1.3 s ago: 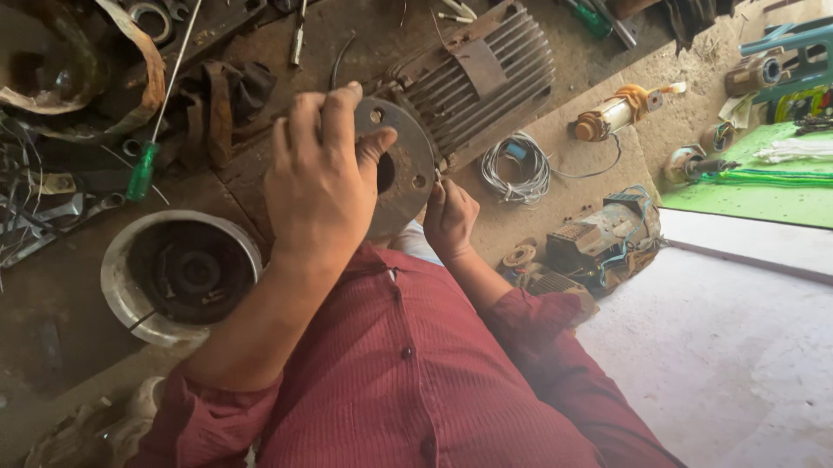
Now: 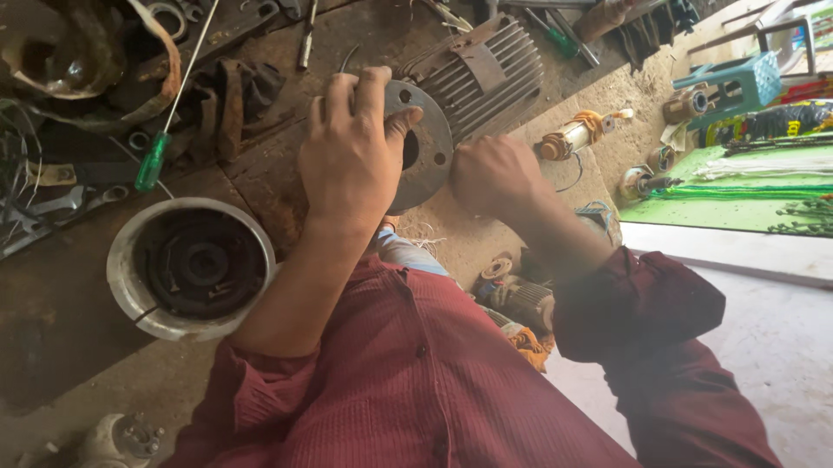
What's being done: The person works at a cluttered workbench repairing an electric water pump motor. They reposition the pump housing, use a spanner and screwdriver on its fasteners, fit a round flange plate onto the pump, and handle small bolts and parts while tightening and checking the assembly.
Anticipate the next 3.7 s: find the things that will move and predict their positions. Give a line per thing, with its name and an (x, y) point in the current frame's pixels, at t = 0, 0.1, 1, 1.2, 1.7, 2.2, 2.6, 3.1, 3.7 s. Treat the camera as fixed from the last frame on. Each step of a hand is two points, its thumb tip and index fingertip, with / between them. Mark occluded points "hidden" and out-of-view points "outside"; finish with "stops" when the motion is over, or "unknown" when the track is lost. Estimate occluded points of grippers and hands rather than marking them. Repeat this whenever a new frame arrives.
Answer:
small metal spanner: hidden hidden (456, 148) (459, 151) (465, 152) (497, 169) (515, 179) (573, 96) (555, 73)
left hand: (418, 111)/(381, 73) (419, 109)/(384, 73) (426, 101)/(395, 57) (434, 105)/(401, 67) (448, 103)/(421, 65) (448, 94)/(424, 57) (439, 122)/(419, 88) (430, 223)/(413, 210) (470, 244)/(461, 233)
right hand: (469, 179)/(477, 187) (471, 174)/(477, 181) (470, 165)/(475, 168) (470, 173)/(477, 165) (467, 170)/(473, 177) (518, 234)/(506, 240) (524, 191)/(518, 187) (573, 108)/(567, 104) (556, 74)/(557, 56)

